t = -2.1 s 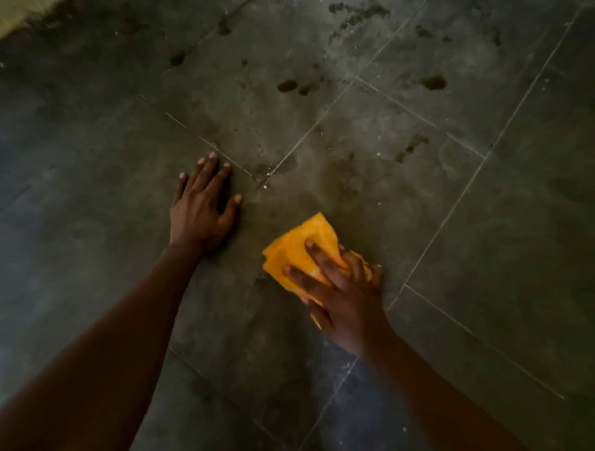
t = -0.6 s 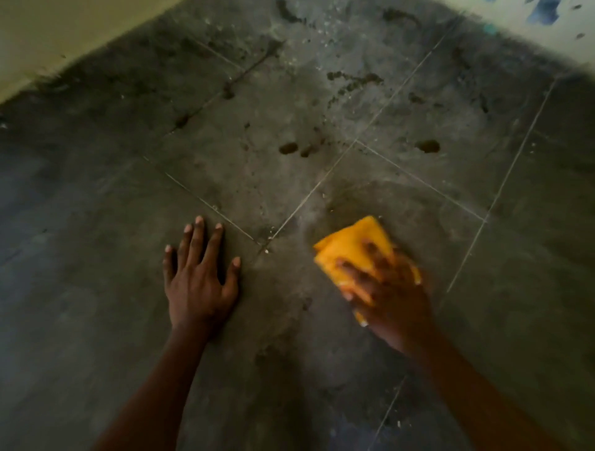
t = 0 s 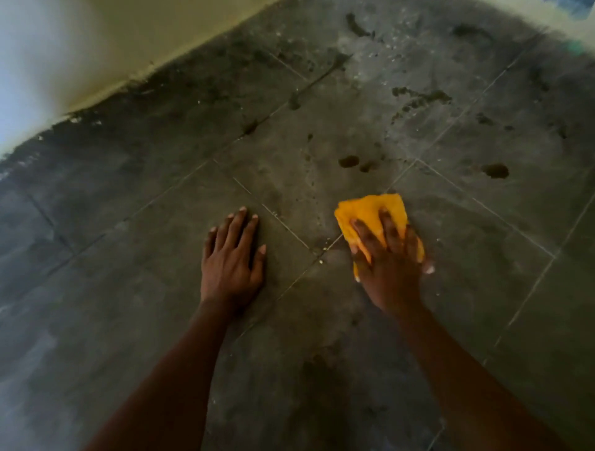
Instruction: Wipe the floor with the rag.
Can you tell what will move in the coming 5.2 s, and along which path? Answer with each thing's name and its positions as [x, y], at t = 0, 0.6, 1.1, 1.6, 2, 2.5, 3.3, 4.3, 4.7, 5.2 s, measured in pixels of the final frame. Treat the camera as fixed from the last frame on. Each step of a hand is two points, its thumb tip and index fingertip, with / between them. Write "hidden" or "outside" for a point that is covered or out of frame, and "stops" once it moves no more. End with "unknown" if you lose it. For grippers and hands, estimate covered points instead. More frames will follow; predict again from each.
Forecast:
orange rag: [377, 231] [291, 210] [271, 209] [318, 192] [321, 159] [295, 160] [335, 172] [283, 144] [271, 121] [247, 114]
left hand: [261, 247]/[254, 217] [247, 246]/[238, 217] [246, 246]/[234, 217] [248, 246]/[234, 215] [248, 247]/[235, 216] [248, 245]/[235, 214] [223, 213]/[207, 181] [219, 214]/[205, 184] [192, 153]/[176, 131] [186, 150]/[171, 130]
right hand: [355, 250]/[358, 222] [286, 241]/[277, 215] [271, 239]/[256, 213] [306, 222]/[301, 193] [301, 180]/[303, 156] [277, 183]/[277, 155] [322, 190]/[319, 167] [260, 176]/[261, 148] [252, 143]/[259, 118] [226, 134]/[231, 111]

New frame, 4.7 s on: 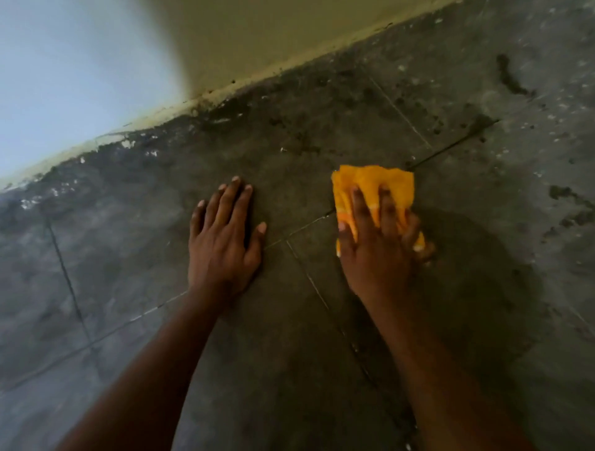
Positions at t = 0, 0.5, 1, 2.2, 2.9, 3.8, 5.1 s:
orange rag: [376, 205] [343, 182] [317, 154] [360, 84] [357, 83] [445, 153] [559, 258]
left hand: [262, 227]/[248, 189] [255, 220]/[241, 185] [255, 223]/[241, 188] [255, 219]/[240, 184] [254, 223]/[242, 188] [326, 247]/[312, 207] [370, 258]/[355, 215]
right hand: [342, 228]/[359, 193] [310, 202]/[322, 171] [287, 169]/[293, 146] [343, 105]/[340, 80] [330, 103]/[334, 76] [411, 168]/[419, 143] [526, 268]/[538, 237]

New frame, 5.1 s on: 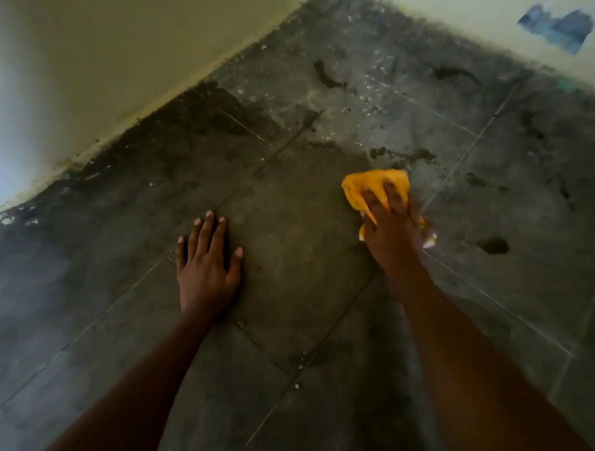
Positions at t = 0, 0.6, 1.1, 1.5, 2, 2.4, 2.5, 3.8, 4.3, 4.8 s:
orange rag: [383, 203] [396, 218] [431, 255] [467, 242] [481, 236] [543, 258] [518, 290] [433, 180] [431, 190] [429, 192]
left hand: [237, 249]/[220, 219] [235, 250]/[219, 221] [357, 277]/[347, 240] [362, 274]/[353, 238] [363, 272]/[352, 236] [363, 273]/[353, 238] [363, 273]/[353, 237] [329, 246]/[317, 218] stops
right hand: [365, 218]/[367, 192] [375, 238]/[378, 211] [409, 280]/[408, 250] [434, 255]/[446, 227] [448, 255]/[459, 224] [499, 262]/[519, 237] [485, 305]/[503, 274] [403, 199]/[414, 174] [409, 214]/[413, 189] [404, 211]/[410, 189]

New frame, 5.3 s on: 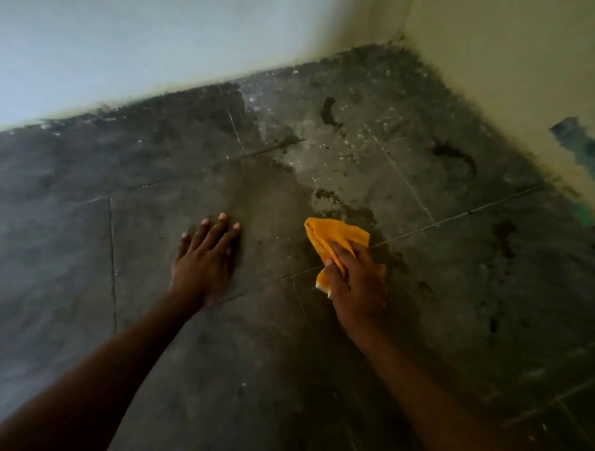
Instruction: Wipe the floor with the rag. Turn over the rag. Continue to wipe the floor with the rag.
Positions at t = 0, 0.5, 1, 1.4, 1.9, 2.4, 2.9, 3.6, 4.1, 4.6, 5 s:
orange rag: [338, 249] [363, 288] [357, 298] [364, 330] [367, 376] [376, 338] [369, 310] [569, 353] [466, 349] [450, 323] [488, 321]
left hand: [233, 250]/[237, 228] [396, 302]/[359, 288] [326, 288]/[330, 277] [306, 275]/[316, 260] [292, 254]/[319, 274] [353, 328]/[307, 246] [346, 320]/[339, 297] [437, 348]/[442, 335] [332, 314]/[325, 275] [322, 305]/[313, 270] [313, 298]/[304, 263]
right hand: [326, 263]/[325, 246] [384, 293]/[377, 265] [386, 301]/[381, 286] [458, 285]/[427, 294] [381, 335]/[367, 319] [402, 322]/[395, 269] [394, 304]/[400, 277] [565, 362]/[570, 340] [423, 354]/[432, 316] [410, 325]/[428, 291] [446, 310]/[471, 282]

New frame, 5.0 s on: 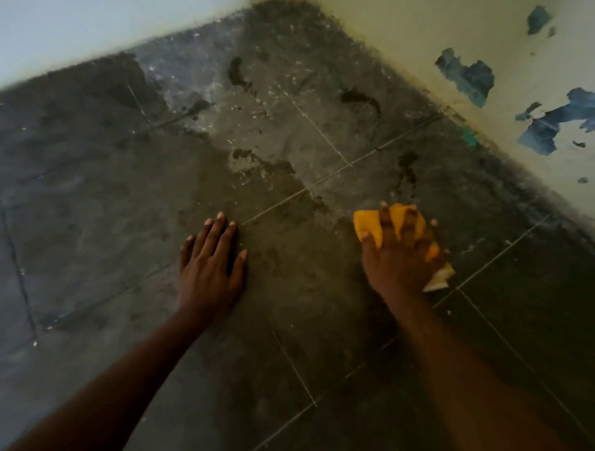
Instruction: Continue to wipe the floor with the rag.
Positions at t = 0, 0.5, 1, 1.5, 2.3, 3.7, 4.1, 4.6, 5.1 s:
orange rag: [398, 238] [392, 228] [363, 213] [393, 230] [421, 240] [441, 166] [473, 171] [441, 164] [410, 152]
left hand: [241, 251]/[230, 222] [240, 251]/[229, 222] [238, 248]/[228, 217] [243, 244]/[232, 222] [313, 218]/[296, 187] stops
right hand: [363, 236]/[383, 209] [360, 229]/[382, 200] [332, 220]/[348, 191] [366, 237]/[374, 207] [397, 260]/[403, 229] [418, 171]/[437, 154] [447, 170]/[470, 157] [415, 170]/[433, 148] [383, 159]/[400, 137]

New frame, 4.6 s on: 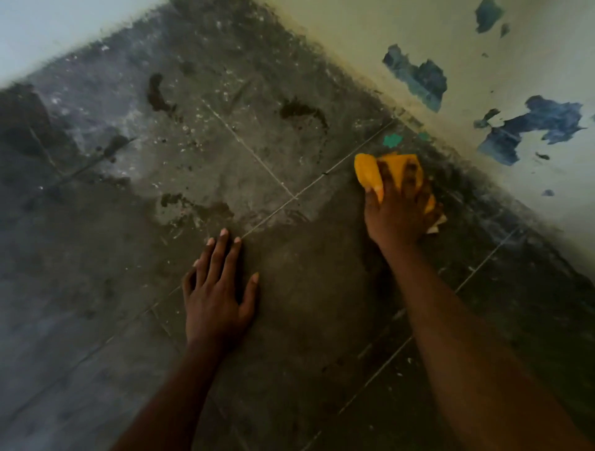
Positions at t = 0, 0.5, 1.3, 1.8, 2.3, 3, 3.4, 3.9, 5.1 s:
orange rag: [396, 184] [361, 173] [277, 192] [233, 249] [225, 292] [190, 212] [213, 184] [222, 164] [303, 139]
left hand: [254, 276]/[235, 238] [251, 274]/[232, 237] [166, 243]/[138, 221] [162, 249]/[140, 224] [148, 261]/[141, 232] [119, 259]/[102, 237] [119, 258]/[102, 236] [119, 257]/[100, 234] [185, 203]/[165, 183]
right hand: [368, 194]/[386, 166] [332, 184]/[349, 156] [260, 217]/[264, 185] [231, 276]/[220, 246] [215, 318]/[209, 279] [183, 244]/[172, 210] [200, 212]/[199, 181] [210, 188]/[210, 158] [295, 163]/[297, 129]

